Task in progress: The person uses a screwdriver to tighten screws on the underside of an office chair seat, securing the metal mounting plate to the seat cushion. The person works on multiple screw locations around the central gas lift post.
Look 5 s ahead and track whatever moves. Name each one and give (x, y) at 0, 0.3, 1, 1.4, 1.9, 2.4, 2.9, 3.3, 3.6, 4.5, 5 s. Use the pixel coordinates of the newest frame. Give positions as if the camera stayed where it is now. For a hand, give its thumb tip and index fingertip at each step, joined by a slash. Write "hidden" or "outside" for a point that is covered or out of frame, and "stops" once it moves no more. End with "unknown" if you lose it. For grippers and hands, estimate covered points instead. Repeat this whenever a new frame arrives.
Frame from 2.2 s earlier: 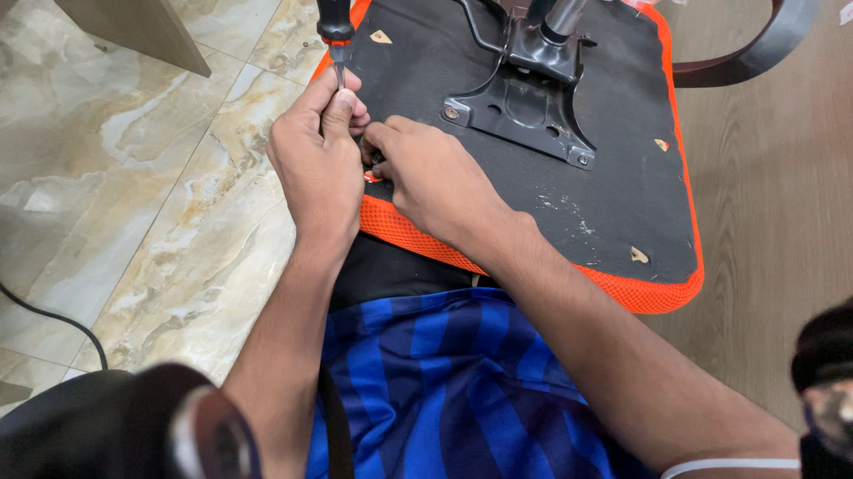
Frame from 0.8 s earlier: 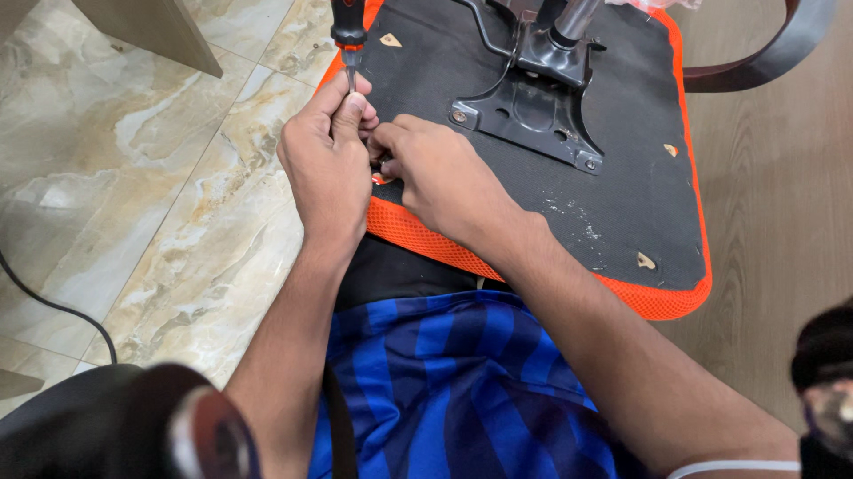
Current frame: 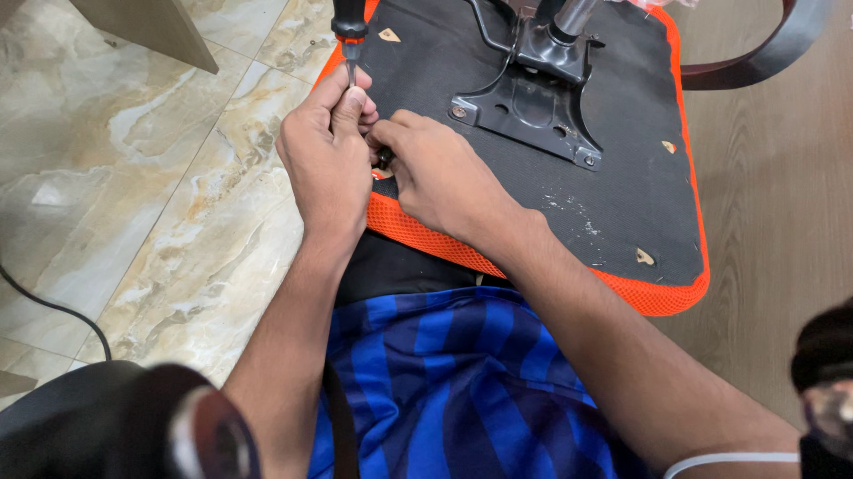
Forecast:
right hand: (395, 165)/(376, 151) (381, 170)/(398, 155) (384, 170)/(382, 157) (380, 171)/(401, 152) (384, 169)/(377, 135) (388, 170)/(366, 146) (387, 168)/(377, 155) (385, 167)/(390, 153) (391, 170)/(372, 155) (381, 170)/(391, 141) (383, 172)/(380, 139)

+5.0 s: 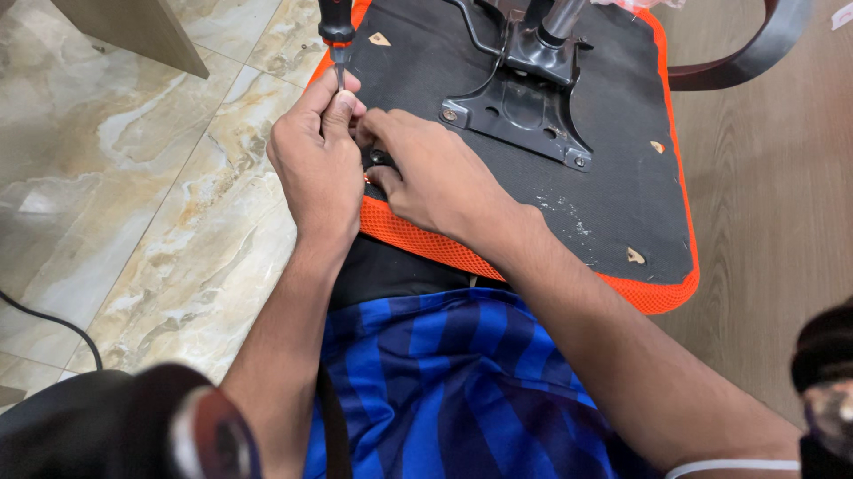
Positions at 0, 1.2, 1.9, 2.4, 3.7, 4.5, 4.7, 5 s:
right hand: (375, 175)/(371, 142) (392, 173)/(372, 156) (384, 167)/(375, 156) (385, 173)/(369, 161) (380, 169)/(365, 144) (375, 169)/(387, 150) (387, 166)/(382, 156) (373, 169)/(385, 139)

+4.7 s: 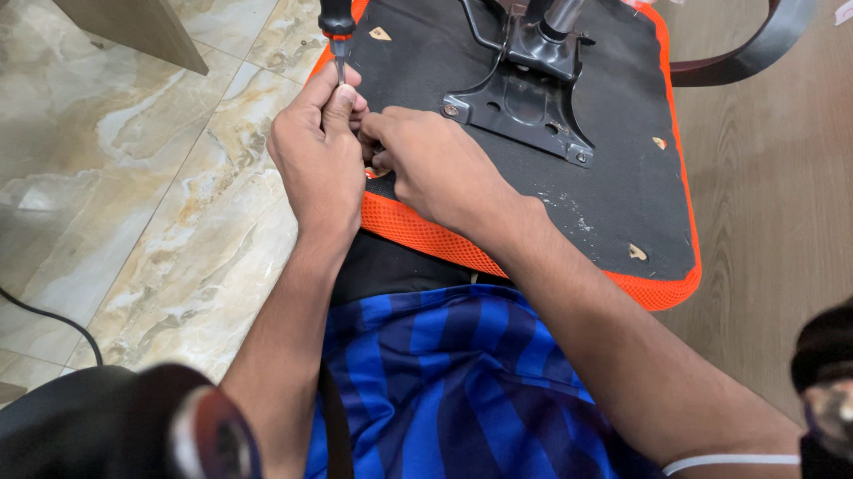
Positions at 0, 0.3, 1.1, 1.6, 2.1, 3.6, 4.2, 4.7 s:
black and red screwdriver: (339, 41) (336, 41) (340, 42) (342, 41) (340, 43) (364, 49) (689, 122) (805, 190)
small dark bolt: (376, 150) (374, 150) (376, 151) (377, 151) (374, 150) (400, 139) hidden hidden
left hand: (345, 83)/(357, 82) (342, 85)/(355, 83) (344, 87)/(357, 84) (346, 84)/(356, 84) (345, 88)/(356, 84) (368, 92)/(378, 88) (652, 144)/(670, 144) (763, 205)/(771, 216)
right hand: (385, 162)/(379, 151) (370, 165)/(383, 135) (382, 159)/(368, 139) (383, 160)/(362, 137) (378, 157)/(368, 140) (406, 151)/(394, 131) (629, 159)/(648, 158) (721, 239)/(729, 232)

